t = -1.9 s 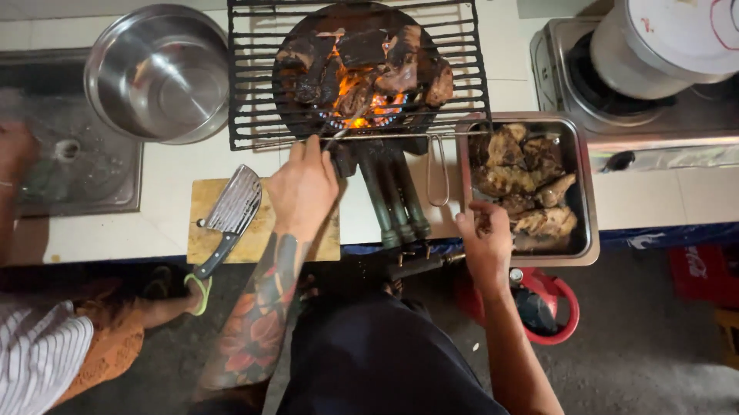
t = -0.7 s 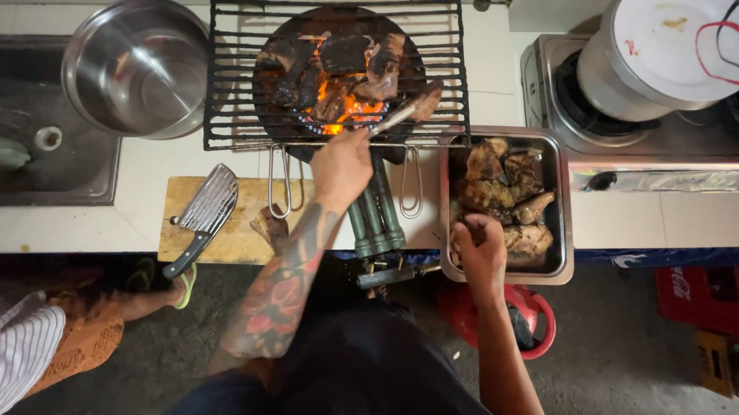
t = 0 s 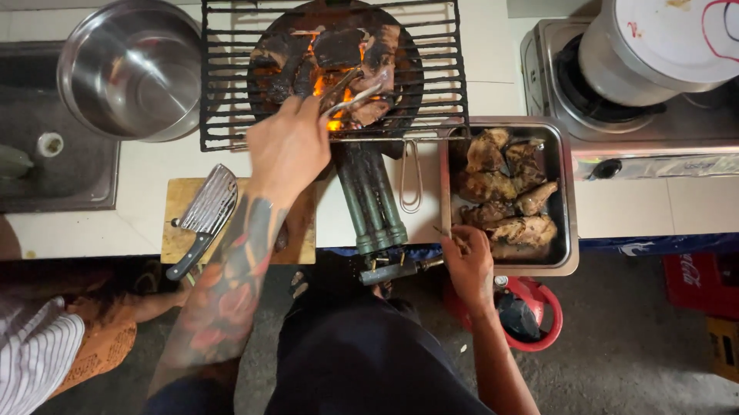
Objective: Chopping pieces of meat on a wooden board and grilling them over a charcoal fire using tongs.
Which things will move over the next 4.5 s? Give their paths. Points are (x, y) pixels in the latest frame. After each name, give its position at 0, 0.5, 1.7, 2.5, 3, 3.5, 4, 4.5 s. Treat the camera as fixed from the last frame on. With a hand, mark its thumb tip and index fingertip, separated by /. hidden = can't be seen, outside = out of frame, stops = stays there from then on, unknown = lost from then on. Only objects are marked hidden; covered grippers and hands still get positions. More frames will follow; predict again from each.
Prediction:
metal tongs: (350, 95) (353, 77) (361, 57) (445, 130) (425, 55) (418, 57) (410, 62) (426, 18)
long grilled meat piece: (379, 60) (379, 60) (379, 60) (379, 60) (385, 67) (382, 68) (384, 64) (395, 13)
left hand: (328, 125)/(321, 108) (327, 100)/(333, 95) (334, 57)/(321, 51) (400, 226)/(408, 182) (295, 278)/(295, 263) (315, 301)/(315, 288) (306, 310)/(311, 296) (304, 306)/(310, 295)
right hand: (446, 238)/(455, 230) (450, 225)/(458, 219) (450, 228)/(460, 220) (428, 164)/(420, 151) (449, 70)/(462, 90) (439, 68)/(438, 77) (432, 76)/(443, 86) (449, 38)/(449, 46)

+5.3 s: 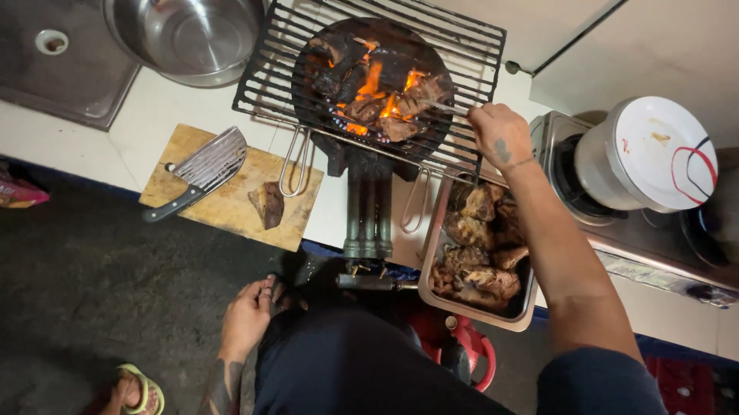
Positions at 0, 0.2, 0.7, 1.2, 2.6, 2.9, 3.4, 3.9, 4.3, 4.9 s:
metal tongs: (448, 108) (456, 106) (461, 101) (445, 106) hidden (369, 197) (369, 257) (358, 323) (311, 263) (316, 200)
left hand: (264, 292)/(272, 282) (267, 290)/(274, 280) (269, 286)/(276, 277) (266, 286)/(274, 277) (359, 253)/(377, 234) (348, 229)/(349, 233) unknown
right hand: (480, 121)/(473, 124) (486, 117)/(480, 119) (488, 110)/(481, 110) (472, 112)/(467, 112) (359, 245)/(363, 229) (344, 236)/(355, 220) (344, 299)/(353, 282) (334, 353)/(336, 349) (296, 290)/(310, 285) (287, 206)/(303, 213)

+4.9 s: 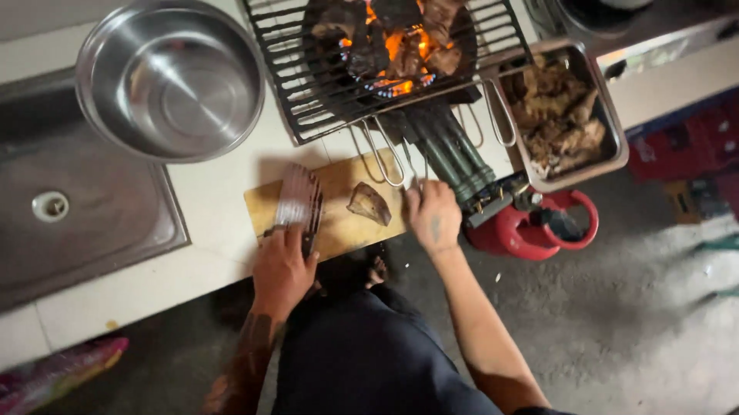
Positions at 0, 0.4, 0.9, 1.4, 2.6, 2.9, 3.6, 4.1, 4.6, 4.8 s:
metal tongs: (417, 171) (418, 189) stops
black-handled cleaver: (297, 207) (292, 207) (263, 202) (280, 210) (318, 202) (297, 225) (308, 224) (320, 215) (305, 229) (269, 218)
browned chunk of cooked meat: (369, 204) (367, 199) (329, 211) (318, 208) (326, 216) (317, 211) (324, 213) (332, 212) (344, 195) (347, 197)
left hand: (315, 256)/(298, 227) (307, 262)/(291, 229) (242, 257)/(236, 229) (257, 253)/(243, 235) (292, 241)/(283, 239) (272, 270)/(259, 268) (283, 264)/(273, 260) (296, 255)/(286, 247) (271, 275)/(259, 258) (250, 267)/(235, 251)
right hand: (404, 191)/(416, 188) (376, 215)/(388, 196) (317, 234)/(337, 208) (310, 217)/(320, 197) (316, 217)/(320, 207) (314, 216)/(318, 202) (316, 216)/(322, 205) (320, 220)/(327, 207) (333, 208)/(341, 194) (310, 213)/(304, 202)

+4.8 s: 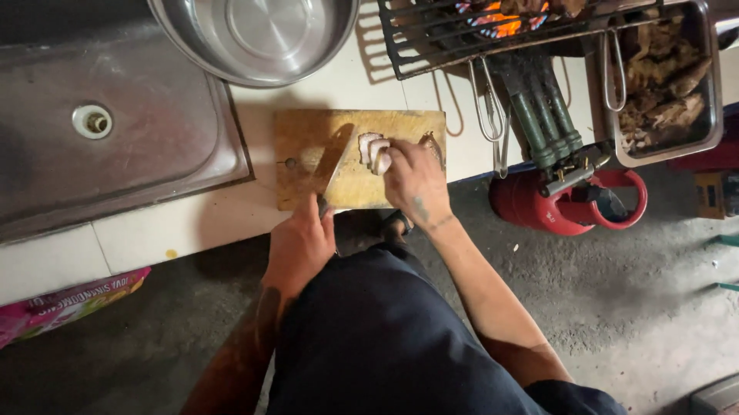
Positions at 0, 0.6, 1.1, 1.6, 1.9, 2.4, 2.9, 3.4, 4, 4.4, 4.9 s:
black-handled cleaver: (335, 164) (342, 166) (355, 171) (364, 154) (352, 173) (354, 176) (346, 171) (364, 157) (356, 178) (365, 167) (350, 182)
bunch of pale meat slices: (374, 151) (368, 147) (371, 155) (371, 156) (367, 157) (364, 154) (366, 150) stops
left hand: (332, 214)/(317, 196) (341, 212)/(326, 201) (349, 218)/(331, 203) (357, 201)/(346, 194) (347, 218)/(336, 211) (349, 225)/(336, 216) (344, 217)/(330, 205) (358, 200)/(347, 193) (350, 222)/(337, 209) (356, 208)/(346, 203) (343, 225)/(330, 211)
right hand: (390, 163)/(387, 150) (366, 159)/(369, 140) (362, 167)/(370, 152) (366, 162)/(373, 160) (365, 164)/(369, 154) (369, 162)/(371, 152) (369, 164)/(378, 148) (371, 163)/(377, 150) (370, 165)/(378, 152) (373, 163)/(378, 153) (376, 163)/(380, 152)

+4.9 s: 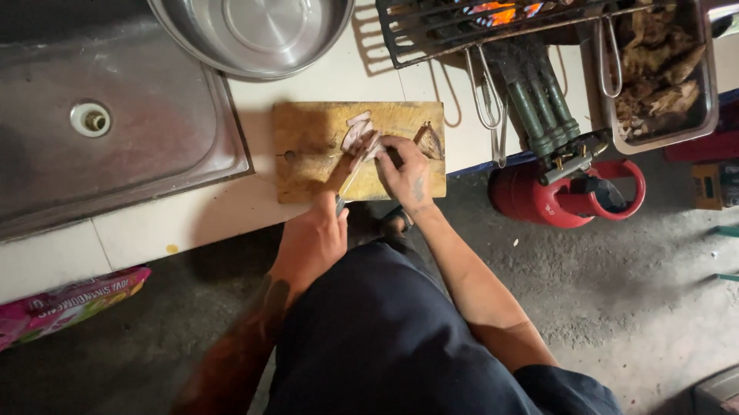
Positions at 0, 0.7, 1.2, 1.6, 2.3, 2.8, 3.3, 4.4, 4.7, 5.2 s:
black-handled cleaver: (352, 171) (365, 159) (360, 168) (368, 163) (350, 149) (357, 146) (341, 164) (320, 163) (343, 175) (363, 153)
bunch of pale meat slices: (364, 138) (360, 137) (363, 137) (360, 138) (364, 142) (360, 140) (361, 143) (357, 145) (349, 141) (361, 109)
left hand: (346, 213)/(333, 200) (358, 202)/(345, 195) (348, 210)/(337, 194) (358, 204)/(347, 194) (344, 192)/(328, 175) (348, 190)/(336, 179) (331, 206)/(315, 197) (318, 198)/(312, 197) (337, 193)/(333, 198) (363, 179)/(351, 170)
right hand: (377, 152)/(381, 141) (377, 151)/(381, 144) (377, 152)/(385, 148) (376, 152)/(382, 151) (373, 137)/(374, 129) (368, 137)/(371, 135) (371, 128)/(375, 110) (361, 184)/(370, 131) (354, 178)/(357, 126) (367, 139)/(387, 84)

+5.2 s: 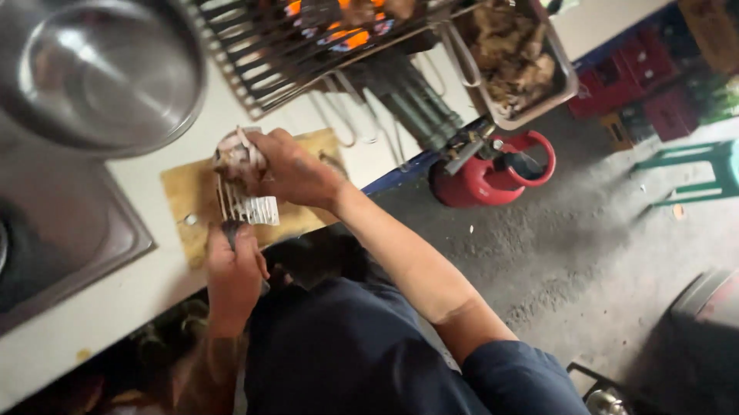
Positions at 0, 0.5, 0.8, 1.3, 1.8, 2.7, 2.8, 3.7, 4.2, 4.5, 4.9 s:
black-handled cleaver: (245, 201) (515, 69) (546, 61) (545, 51) (381, 113) (288, 199) (289, 201) (280, 202) (295, 167) (276, 201) (297, 172)
browned chunk of cooked meat: (331, 164) (331, 164) (331, 164) (331, 164) (325, 167) (314, 173) (314, 173) (303, 173) (312, 172) (305, 174) (315, 172)
bunch of pale meat slices: (239, 158) (514, 56) (521, 88) (512, 96) stops
left hand: (249, 226)/(240, 220) (515, 88)/(497, 90) (537, 88)/(519, 85) (528, 94)/(514, 79) (403, 182)/(381, 168) (296, 245)/(279, 234) (295, 249)/(277, 237) (288, 249)/(272, 246) (300, 210)/(287, 208) (284, 245)/(273, 241) (301, 213)/(288, 211)
right hand: (237, 188)/(237, 133) (523, 78)/(542, 32) (523, 97)/(528, 74) (539, 83)/(536, 71) (508, 110)/(507, 96) (301, 182)/(298, 166) (300, 182)/(298, 168) (304, 180)/(302, 163) (304, 179)/(303, 166) (305, 181)/(306, 164) (304, 179)/(309, 172)

